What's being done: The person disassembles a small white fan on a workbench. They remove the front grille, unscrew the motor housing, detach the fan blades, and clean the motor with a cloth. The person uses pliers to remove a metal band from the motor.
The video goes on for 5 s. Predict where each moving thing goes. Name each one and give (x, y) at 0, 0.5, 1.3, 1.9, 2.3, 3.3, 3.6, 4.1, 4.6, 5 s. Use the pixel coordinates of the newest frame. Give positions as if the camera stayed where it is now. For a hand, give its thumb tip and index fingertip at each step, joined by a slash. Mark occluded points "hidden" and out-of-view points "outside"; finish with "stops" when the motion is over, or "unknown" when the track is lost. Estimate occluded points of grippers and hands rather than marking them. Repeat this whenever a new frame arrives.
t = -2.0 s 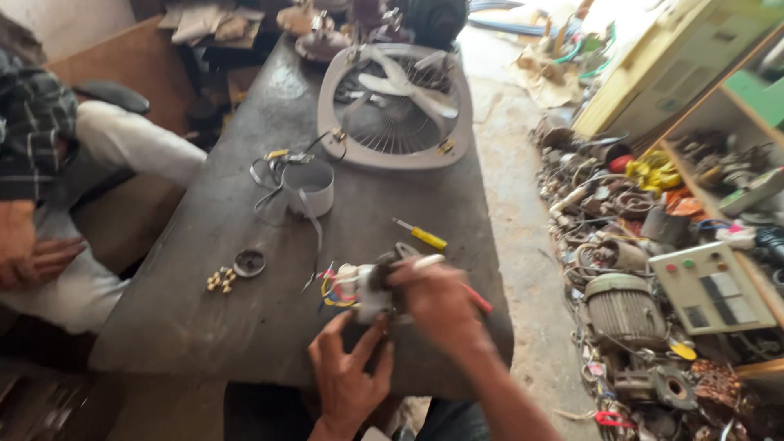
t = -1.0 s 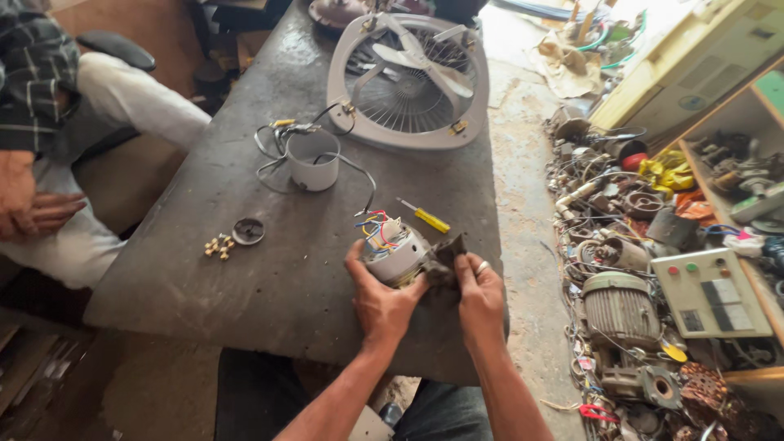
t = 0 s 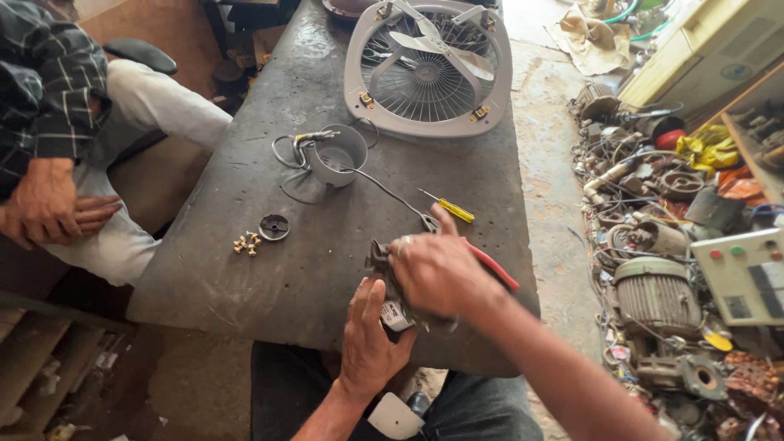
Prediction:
white fan motor with coloured wires: (397, 309) (414, 287) (372, 245) (376, 234) (376, 232) (400, 271) (405, 276) (423, 247) (425, 250) (421, 239)
dark cleaning cloth: (390, 272) (388, 298) (442, 166) stops
red-handled pliers: (472, 251) (472, 251) (472, 251) (472, 251) (472, 251) (472, 251) (472, 251) (472, 251) (477, 267) (486, 334)
left hand: (419, 322)/(382, 280) (406, 319)/(371, 272) (375, 251)/(345, 249) (406, 262)/(361, 211) (408, 253)/(380, 218) (402, 280)/(426, 221) (376, 310)/(428, 260) (443, 221)/(401, 224) (444, 269)/(436, 222) (426, 247)/(429, 207)
right hand: (398, 259)/(398, 256) (404, 306)/(401, 277) (462, 253)/(477, 234) (454, 292)/(468, 269) (461, 285)/(471, 271) (465, 283)/(477, 271) (465, 282)/(478, 271) (464, 283)/(476, 272) (472, 294)/(484, 272) (495, 385)/(476, 364)

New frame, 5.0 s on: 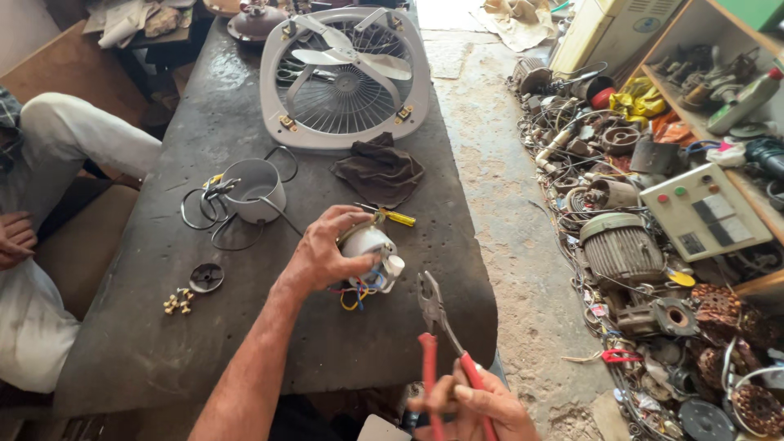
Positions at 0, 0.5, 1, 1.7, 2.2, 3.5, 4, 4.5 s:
red-handled pliers: (443, 339) (427, 332) (430, 333) (443, 335) (441, 253) (433, 258) stops
left hand: (372, 259)/(369, 217) (383, 284)/(385, 234) (382, 286)/(389, 236) (383, 293)/(367, 223) (348, 389)/(319, 328) (386, 369)/(381, 352) (381, 286)/(359, 228) (382, 273)/(351, 221)
right hand: (466, 388)/(446, 369) (458, 360)/(448, 367) (455, 362)/(449, 367) (454, 389)/(447, 349) (439, 285)/(449, 254) (438, 287)/(442, 277) (400, 269)/(402, 273) (398, 257)/(399, 260)

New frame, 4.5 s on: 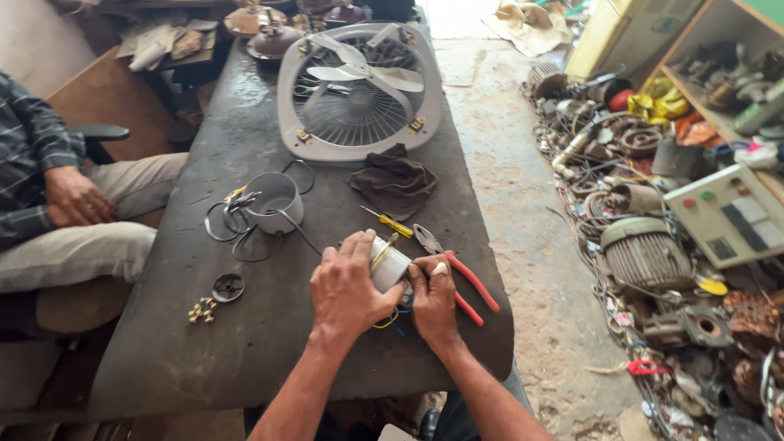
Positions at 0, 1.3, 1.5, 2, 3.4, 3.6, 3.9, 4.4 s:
white fan motor with coloured wires: (385, 265) (386, 267) (383, 265) (379, 266) (380, 266) (381, 265) (381, 266) (368, 273)
red-handled pliers: (451, 267) (458, 271) (463, 314) (431, 347) (452, 339) (463, 279) (437, 239) (437, 239)
left hand: (398, 283)/(367, 232) (387, 292)/(370, 227) (384, 297)/(371, 227) (386, 296)/(371, 230) (385, 295)/(372, 229) (391, 291)/(369, 228) (396, 288)/(361, 225) (359, 238)/(367, 236)
right hand: (413, 266)/(414, 270) (467, 302)/(469, 288) (471, 366)/(470, 352) (470, 385)/(446, 374) (456, 393)/(459, 371) (457, 322)/(467, 302) (415, 266)/(420, 266) (406, 274)/(407, 275)

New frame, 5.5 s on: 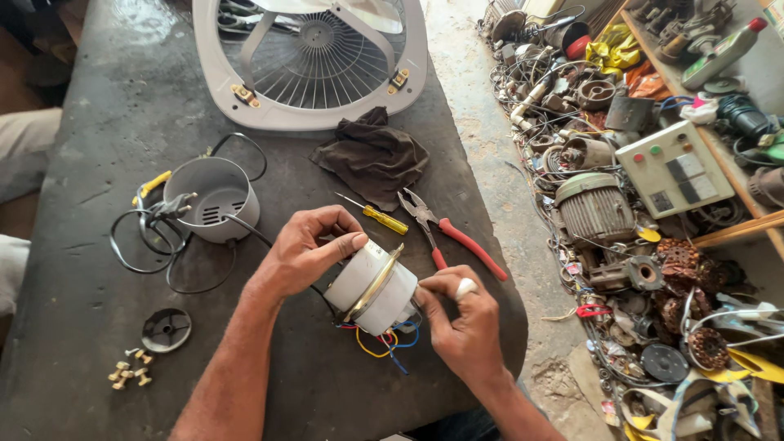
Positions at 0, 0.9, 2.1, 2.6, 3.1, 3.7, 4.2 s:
left hand: (363, 238)/(360, 242) (363, 236)/(355, 239) (361, 233)/(347, 246) (360, 231)/(344, 245) (362, 231)/(346, 245) (361, 223)/(355, 230) (304, 204)/(304, 207)
right hand: (421, 291)/(425, 289) (422, 285)/(425, 282) (415, 295)/(420, 289) (416, 295)/(420, 289) (417, 296)/(421, 288) (420, 288)/(424, 276) (431, 289)/(435, 277)

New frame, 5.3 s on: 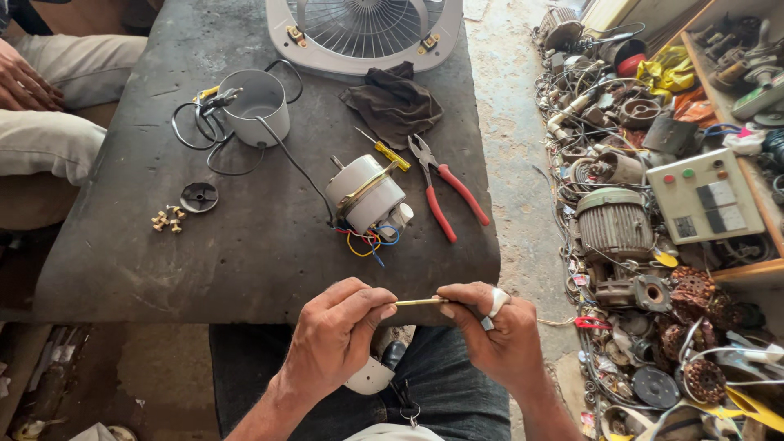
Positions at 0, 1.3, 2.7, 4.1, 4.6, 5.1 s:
red-handled pliers: (441, 181) (441, 181) (434, 133) (414, 283) (416, 286) (413, 293)
long brass bolt: (418, 301) (211, 208) stops
small yellow screwdriver: (385, 151) (385, 151) (385, 140) (389, 131) stops
left hand: (389, 306)/(391, 295) (222, 232)/(184, 219) (383, 235)/(320, 183) (381, 230)/(323, 175) stops
right hand: (448, 302)/(446, 293) (434, 274)/(446, 273) (426, 148)/(434, 146) (441, 333)/(437, 321) (429, 334)/(421, 315) (449, 359)/(428, 333)

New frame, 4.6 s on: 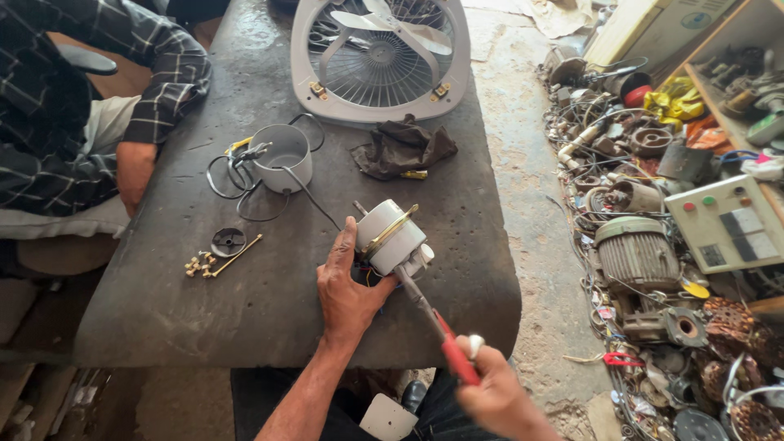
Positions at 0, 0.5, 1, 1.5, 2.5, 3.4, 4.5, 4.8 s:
red-handled pliers: (441, 328) (439, 337) (437, 331) (484, 296) (447, 321) (474, 247) stops
left hand: (401, 270)/(349, 218) (400, 275)/(348, 220) (397, 273)/(348, 222) (374, 271)/(348, 224) (367, 246)/(350, 219) (345, 224)/(350, 219) (345, 230)/(350, 218) (348, 230)/(351, 217)
right hand: (457, 380)/(447, 359) (480, 409)/(456, 379) (485, 376)/(471, 365) (484, 355)/(487, 344) (466, 388)/(462, 365) (391, 269)/(395, 266) stops

